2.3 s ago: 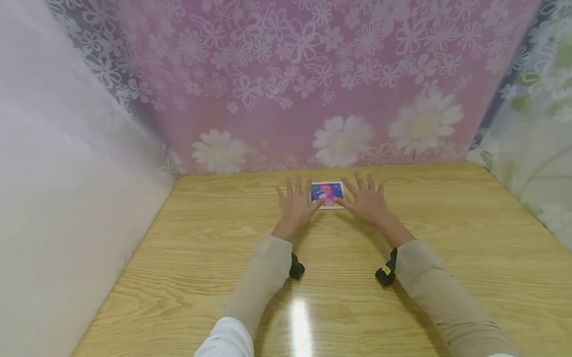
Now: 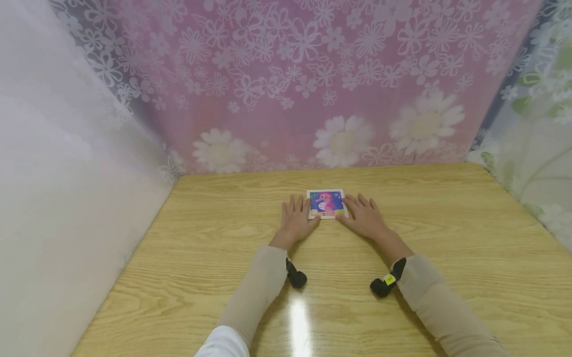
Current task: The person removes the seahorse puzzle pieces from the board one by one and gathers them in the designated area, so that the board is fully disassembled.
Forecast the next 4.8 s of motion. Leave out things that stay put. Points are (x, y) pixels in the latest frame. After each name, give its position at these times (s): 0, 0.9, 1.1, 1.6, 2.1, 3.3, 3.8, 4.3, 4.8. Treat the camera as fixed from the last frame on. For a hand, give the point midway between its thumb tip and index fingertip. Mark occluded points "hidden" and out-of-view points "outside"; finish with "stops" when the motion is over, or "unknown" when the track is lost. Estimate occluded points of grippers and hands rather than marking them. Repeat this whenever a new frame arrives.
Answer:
white-framed seahorse puzzle board: (326, 204) (327, 211) (327, 212) (327, 215) (328, 217) (328, 226) (328, 229) (329, 233) (329, 236)
blue and green puzzle piece: (315, 196) (314, 202) (314, 204) (315, 205) (314, 208) (314, 216) (314, 219) (314, 223) (314, 226)
pink seahorse head puzzle piece: (325, 197) (325, 203) (325, 204) (327, 207) (326, 209) (326, 217) (326, 220) (326, 224) (326, 227)
right hand: (345, 207) (346, 213) (346, 215) (347, 218) (347, 220) (347, 229) unknown

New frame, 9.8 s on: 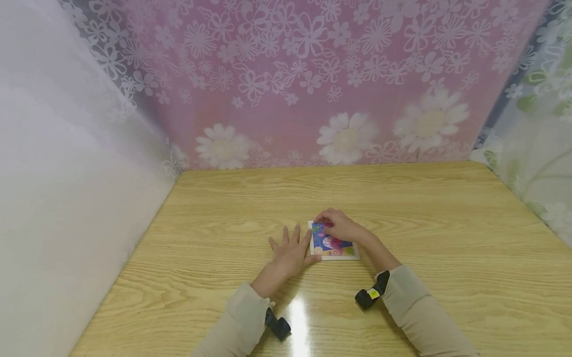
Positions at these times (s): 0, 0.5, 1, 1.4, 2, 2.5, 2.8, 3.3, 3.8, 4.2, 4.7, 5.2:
blue and green puzzle piece: (318, 228) (318, 228) (318, 228) (319, 228) (319, 228) (318, 226) (319, 226) (326, 222) (342, 217) (354, 218) (366, 220) (370, 223)
right hand: (325, 226) (326, 226) (328, 225) (328, 225) (326, 224) (324, 223) (324, 222) (331, 218) (347, 213) (359, 214) (371, 215) (376, 217)

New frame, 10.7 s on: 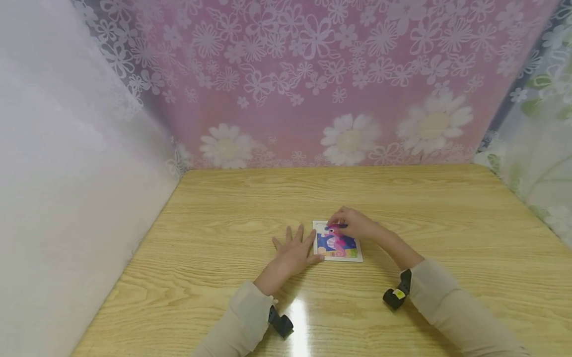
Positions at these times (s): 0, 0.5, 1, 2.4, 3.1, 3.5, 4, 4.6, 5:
pink seahorse head puzzle piece: (334, 230) (334, 230) (334, 230) (334, 227) (350, 224) (364, 220) (375, 221) (386, 222) (391, 224)
right hand: (337, 229) (336, 229) (336, 230) (340, 221) (357, 215) (370, 214) (381, 215) (392, 216) (395, 218)

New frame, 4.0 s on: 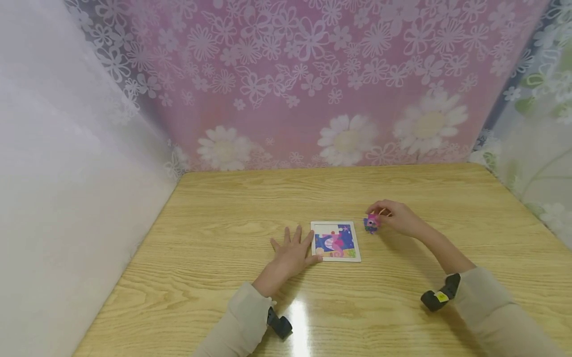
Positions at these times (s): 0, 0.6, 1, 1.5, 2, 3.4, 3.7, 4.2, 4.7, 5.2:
pink seahorse head puzzle piece: (372, 221) (383, 222) (387, 223) stops
right hand: (378, 215) (388, 216) (392, 218) (392, 221) (391, 223) (392, 221) (387, 217) (369, 217) (354, 224) (349, 232)

